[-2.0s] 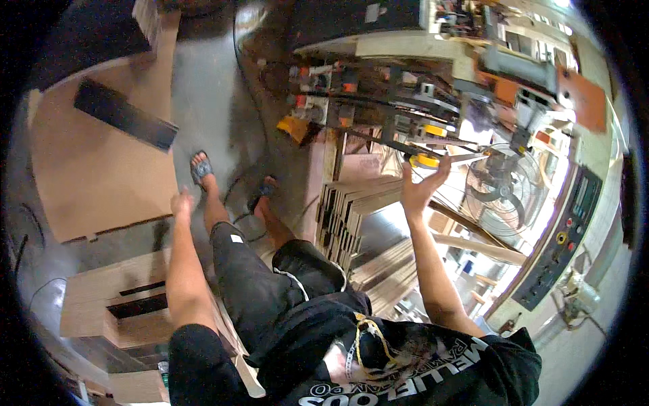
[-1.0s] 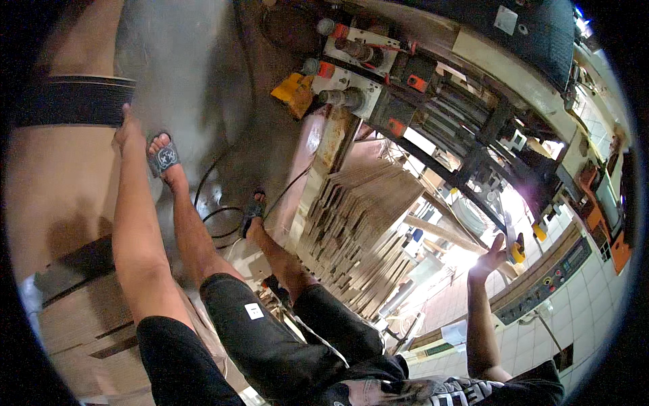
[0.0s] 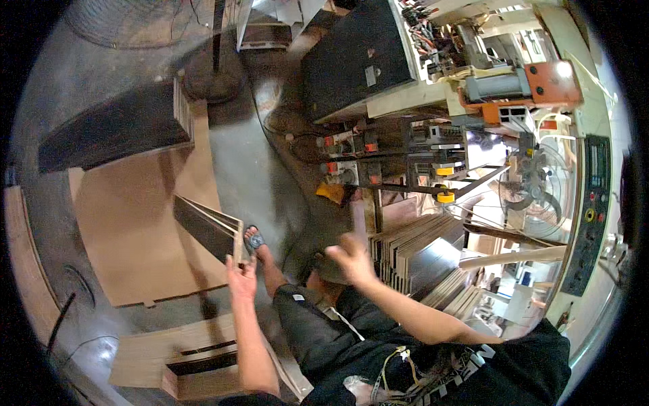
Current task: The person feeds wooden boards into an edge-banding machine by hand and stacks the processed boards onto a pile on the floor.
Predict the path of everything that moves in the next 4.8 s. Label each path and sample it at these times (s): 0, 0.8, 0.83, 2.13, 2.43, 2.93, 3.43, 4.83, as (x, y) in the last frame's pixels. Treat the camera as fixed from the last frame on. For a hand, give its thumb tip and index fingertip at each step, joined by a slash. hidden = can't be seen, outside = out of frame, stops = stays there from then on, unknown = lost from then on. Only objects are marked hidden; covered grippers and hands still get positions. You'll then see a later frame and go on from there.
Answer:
small bunch of black boards: (210, 227) (236, 270) (232, 268) hidden hidden hidden hidden hidden
tall stack of black boards: (124, 126) (124, 126) (124, 126) (124, 126) (124, 126) (195, 94) (193, 96) (205, 141)
left hand: (224, 259)/(233, 258) (238, 266)/(246, 259) (237, 265)/(242, 259) (109, 176)/(123, 173) (175, 204)/(185, 201) (189, 191)/(195, 187) (188, 157)/(186, 156) (170, 180)/(179, 168)
right hand: (332, 248)/(351, 237) (310, 263)/(308, 255) (311, 259)/(308, 250) (217, 93)/(219, 106) (225, 162)/(223, 154) (234, 200)/(225, 192) (230, 193)/(224, 189) (230, 200)/(223, 188)

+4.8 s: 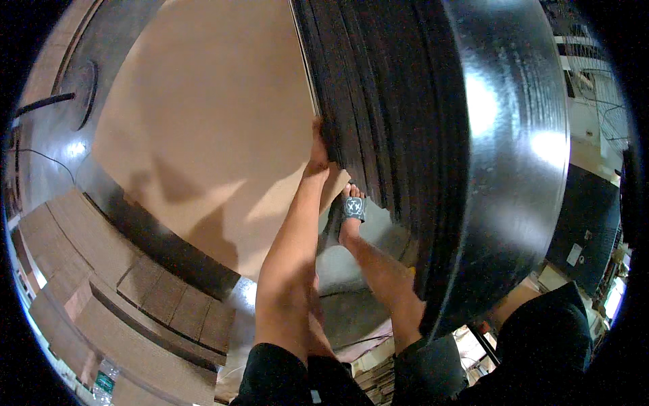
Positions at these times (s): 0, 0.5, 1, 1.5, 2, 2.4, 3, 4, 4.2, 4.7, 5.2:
tall stack of black boards: (431, 142) (419, 207) (368, 224) (509, 189) stops
long black wooden board: hidden hidden hidden hidden (456, 144) (495, 295) (511, 403) (558, 350) (558, 352) stops
left hand: (310, 115)/(329, 112) (315, 157)/(331, 152) (314, 203)/(324, 197) (280, 305)/(284, 292) (286, 357)/(285, 334) (421, 361)/(414, 329) unknown
right hand: (340, 205)/(347, 185) (337, 202)/(349, 184) (344, 196)/(355, 184) (426, 338)/(449, 291) (439, 301)/(429, 289) (427, 362)/(425, 346) (503, 401)/(504, 393) (546, 347)/(548, 339) (549, 349)/(548, 340) (545, 349)/(539, 351) (542, 357)/(536, 357)

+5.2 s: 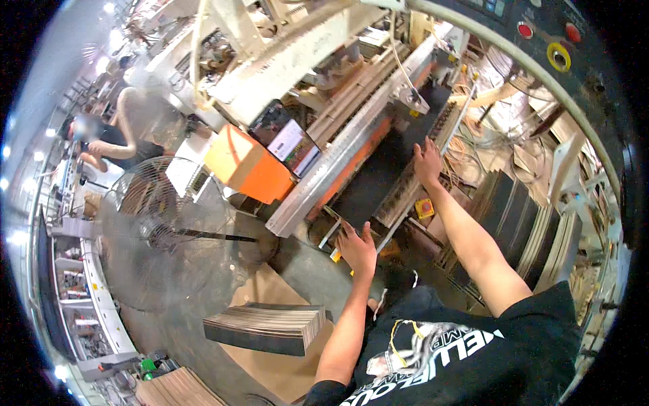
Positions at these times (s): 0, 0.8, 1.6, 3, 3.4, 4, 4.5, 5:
left hand: (368, 224)/(341, 220) (360, 219)/(331, 216) (356, 221)/(329, 219) stops

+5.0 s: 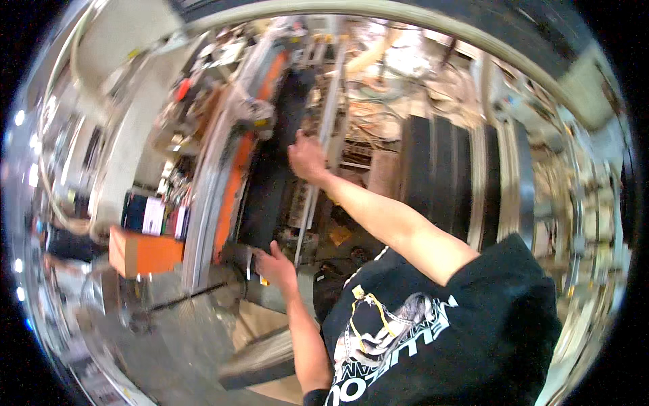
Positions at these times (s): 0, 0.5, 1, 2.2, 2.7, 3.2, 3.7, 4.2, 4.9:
long black wooden board: (274, 162) (294, 165) (358, 183) (490, 182) (484, 183) (484, 183) (484, 183) hidden hidden
long black wooden board: hidden hidden hidden hidden hidden hidden (266, 364) (268, 370) (271, 342)
left hand: (273, 245)/(254, 250) (280, 241)/(269, 230) (280, 236)/(266, 225) (427, 243)/(418, 238) (333, 309)/(332, 310) (318, 342)/(328, 344) (304, 355)/(314, 356) (304, 359)/(310, 351) (273, 351)/(280, 346)
right hand: (293, 152)/(299, 137) (292, 164)/(302, 166) (371, 171)/(372, 179) (463, 189)/(486, 183) (479, 200)/(490, 189) (427, 208)/(434, 194) (407, 247)/(410, 237) (306, 328)/(302, 310) (292, 333)/(293, 326)

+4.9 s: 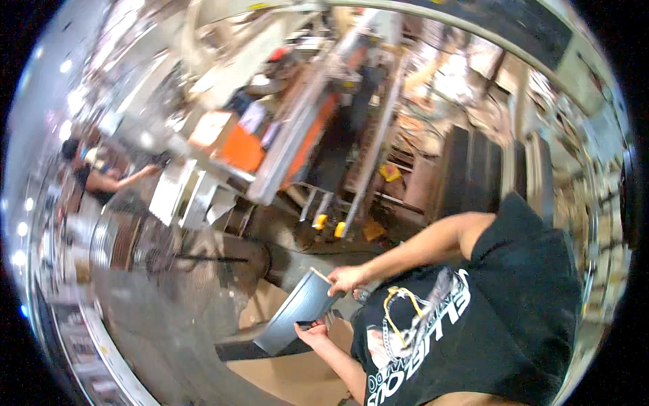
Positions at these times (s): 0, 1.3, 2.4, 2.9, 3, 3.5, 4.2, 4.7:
long black wooden board: (297, 312) (357, 127) (358, 127) (352, 135) (357, 131) stops
left hand: (293, 325)/(302, 322) (343, 202)/(316, 207) (335, 210)/(313, 219) (338, 206)/(316, 211) stops
right hand: (330, 297)/(331, 293) (375, 103)/(369, 104) (366, 116)/(379, 107) (375, 109)/(385, 101) (379, 109)/(390, 101) (377, 110)/(387, 100) stops

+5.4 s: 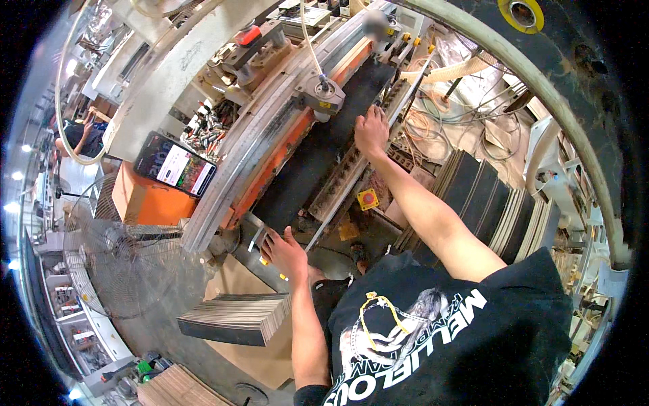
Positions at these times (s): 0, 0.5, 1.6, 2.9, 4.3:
long black wooden board: (321, 150) (321, 150) (315, 159) (443, 199) (504, 250)
left hand: (288, 229)/(266, 228) (287, 229)/(265, 227) (296, 229)/(285, 215) (389, 247)/(379, 231) (300, 316)/(296, 319)
right hand: (362, 117)/(374, 106) (362, 117)/(373, 106) (348, 154)/(350, 148) (449, 214)/(442, 216) (487, 253)/(503, 250)

